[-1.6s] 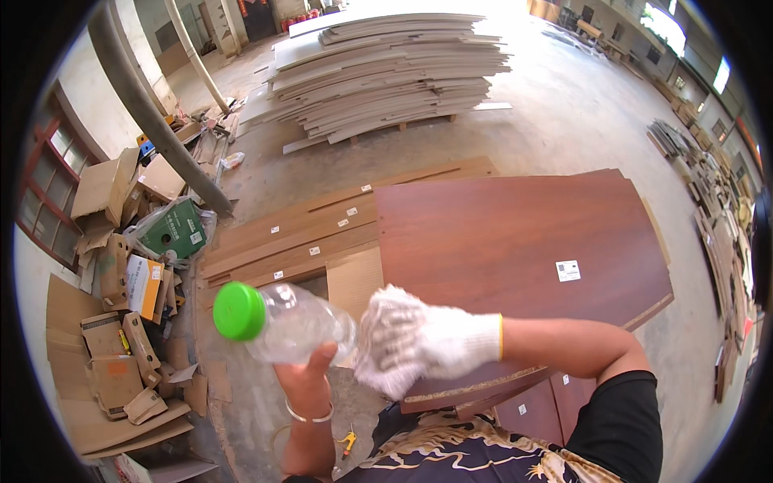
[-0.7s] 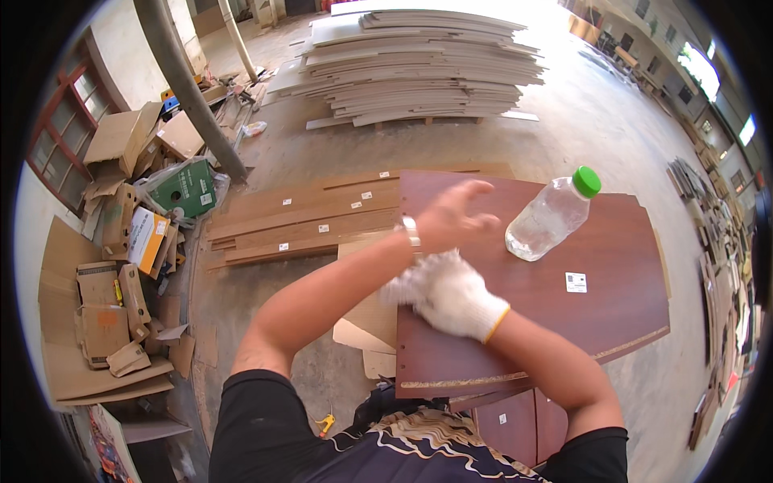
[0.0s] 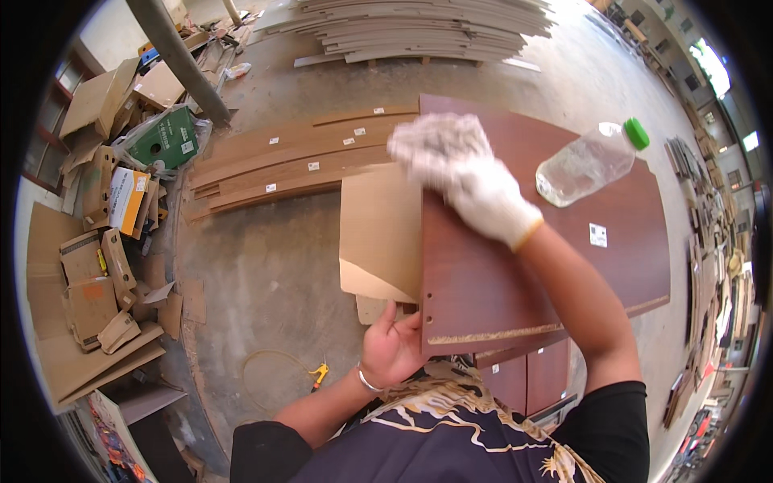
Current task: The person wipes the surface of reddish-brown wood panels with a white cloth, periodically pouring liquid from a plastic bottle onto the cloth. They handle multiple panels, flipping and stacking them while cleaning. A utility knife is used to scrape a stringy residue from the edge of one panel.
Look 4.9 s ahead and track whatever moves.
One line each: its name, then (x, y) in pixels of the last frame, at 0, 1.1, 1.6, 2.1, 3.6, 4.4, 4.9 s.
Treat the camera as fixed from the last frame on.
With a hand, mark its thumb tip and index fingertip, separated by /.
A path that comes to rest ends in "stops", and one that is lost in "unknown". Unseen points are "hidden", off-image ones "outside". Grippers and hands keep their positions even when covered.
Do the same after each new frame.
white cloth: (437, 147) (482, 341) (415, 337) (459, 333) (650, 301) (610, 303) (642, 294)
left hand: (387, 300)/(444, 305) (364, 297)/(424, 296) (360, 305)/(410, 296) (351, 299)/(412, 293) (373, 277)/(371, 233) (542, 332)/(566, 309) (543, 328)/(562, 316)
right hand: (447, 178)/(412, 147) (484, 382)/(472, 355) (419, 386)/(403, 355) (464, 382)/(452, 346) (633, 317)/(638, 305) (599, 329)/(613, 304) (637, 311)/(644, 291)

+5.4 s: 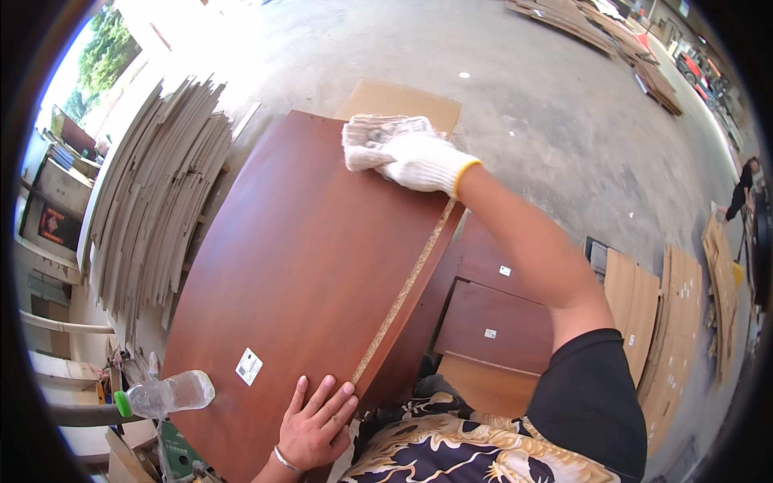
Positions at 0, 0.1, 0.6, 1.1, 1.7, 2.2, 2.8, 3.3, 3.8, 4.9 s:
white cloth: (380, 140) (418, 168) (459, 192) (468, 181) (476, 178) (347, 438) (442, 404) (367, 414) outside (330, 462)
left hand: (342, 430)/(352, 402) (342, 429)/(354, 402) (339, 427)/(363, 402) (345, 421)/(360, 391) (325, 411)/(325, 372) (312, 399)/(305, 365) (297, 480)/(293, 459) outside outside/(251, 474) (230, 473)/(206, 458)
right hand: (386, 161)/(388, 163) (429, 198)/(406, 200) (464, 236)/(445, 214) (470, 216)/(458, 199) (476, 208)/(465, 188) (374, 466)/(343, 451) (482, 418)/(464, 384) (390, 452)/(374, 429) outside outside/(333, 445)

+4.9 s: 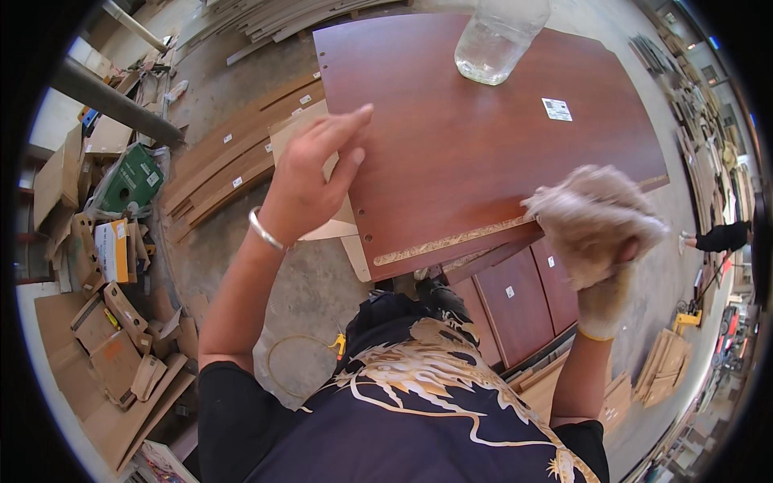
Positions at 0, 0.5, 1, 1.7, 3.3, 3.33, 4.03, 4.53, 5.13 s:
clear plastic bottle with green cap: (501, 34) (493, 40) (565, 157) (522, 171) (507, 117) stops
white cloth: (594, 215) (574, 228) (580, 228) (564, 217) (411, 327) (385, 336) (360, 382) (526, 390) (493, 384)
left hand: (357, 160)/(370, 110) (494, 82)/(472, 36) (510, 108)/(549, 110) (466, 142)/(497, 126) (464, 169)/(432, 92) (462, 169)/(431, 91) (465, 201)/(434, 101) (475, 222)/(442, 109) (461, 265)/(434, 154)
right hand: (639, 246)/(606, 204) (602, 257)/(588, 224) (610, 251)/(591, 213) (601, 240)/(575, 195) (396, 368)/(380, 341) (394, 368)/(375, 341) (374, 414)/(349, 388) (489, 415)/(483, 395) (491, 411)/(490, 396)

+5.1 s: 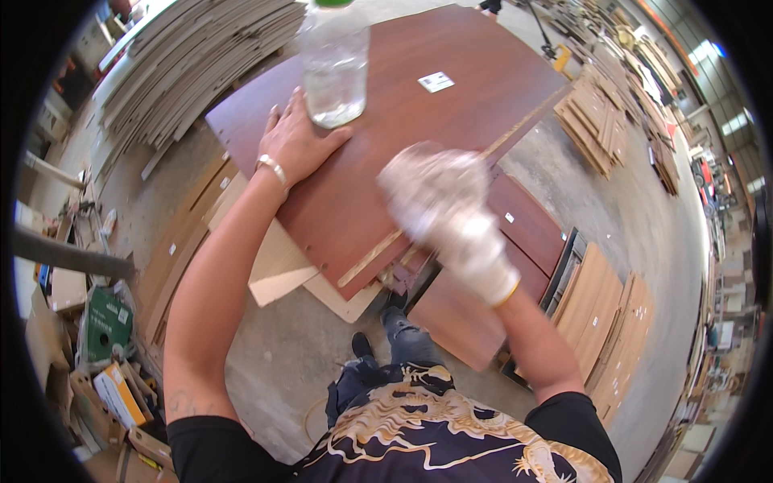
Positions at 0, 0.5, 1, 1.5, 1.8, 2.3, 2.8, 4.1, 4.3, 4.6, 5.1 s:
white cloth: (435, 191) (432, 254) (537, 206) (614, 233) (595, 230) (616, 305) (574, 279) (515, 169) (509, 171) (558, 129) (555, 132)
left hand: (351, 131)/(305, 89) (313, 212)/(292, 178) (295, 244)/(268, 209) (296, 241)/(269, 209) (297, 224)/(274, 193) (474, 315)/(501, 289) (457, 347)/(471, 323) (481, 214)/(486, 168) stops
right hand: (460, 221)/(444, 205) (492, 250)/(482, 229) (560, 210)/(558, 192) (626, 231)/(612, 223) (616, 224)/(602, 220) (636, 304)/(632, 285) (591, 287)/(592, 275) (536, 186)/(537, 163) (538, 186)/(538, 163) (559, 159)/(560, 142) (562, 153)/(563, 136)

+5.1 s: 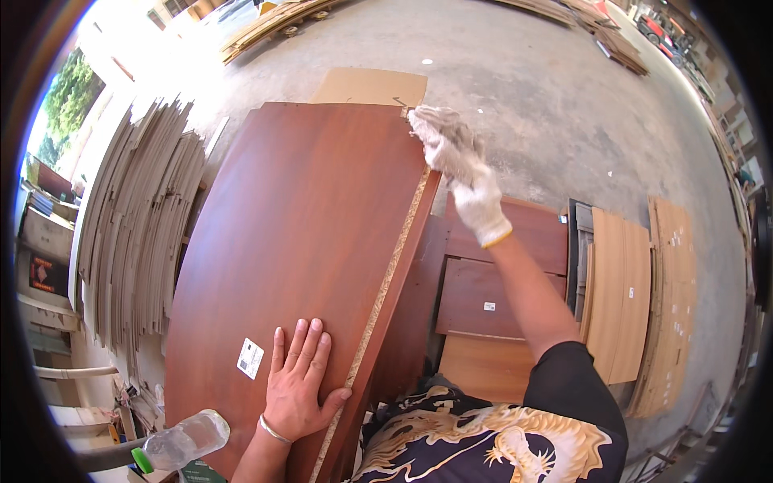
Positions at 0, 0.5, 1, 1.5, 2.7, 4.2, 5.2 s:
white cloth: (444, 139) (448, 128) (368, 366) (464, 344) (233, 340) stops
small utility knife blade: hidden hidden hidden hidden (405, 451) (432, 170) (428, 184)
left hand: (349, 390)/(325, 334) (347, 387)/(323, 329) (341, 383)/(326, 326) (368, 449)/(363, 414) (409, 460)/(414, 464) (317, 275)/(276, 248) (317, 267)/(296, 232)
right hand: (457, 183)/(439, 159) (457, 171)/(449, 157) (387, 403)/(359, 377) (503, 347)/(472, 309) (403, 455)/(398, 447) (445, 167)/(447, 170) (443, 182)/(442, 182)

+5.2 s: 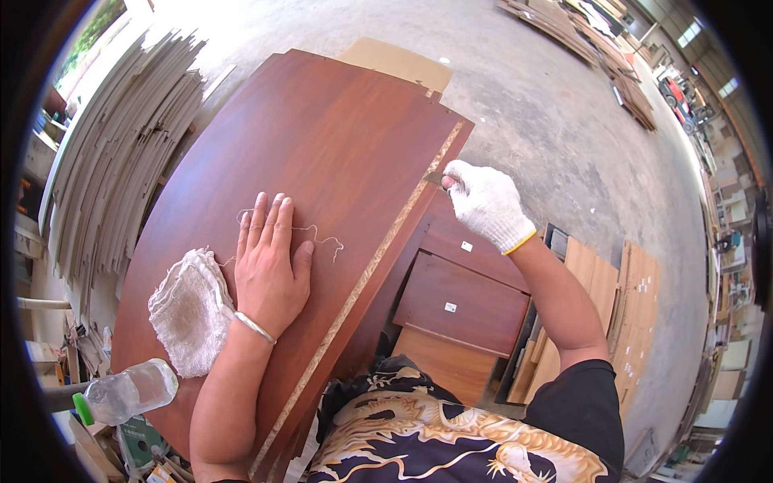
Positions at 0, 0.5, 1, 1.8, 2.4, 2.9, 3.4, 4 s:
small utility knife blade: (435, 179) (442, 172) (408, 226) (451, 169) (444, 159) (430, 182) (406, 217) (402, 227)
right hand: (451, 180)/(450, 180) (454, 176)/(453, 175) (430, 225)/(428, 222) (457, 174)/(455, 180) (459, 152)/(459, 154) (443, 182)/(445, 182) (422, 222)/(426, 222) (417, 231)/(421, 227)

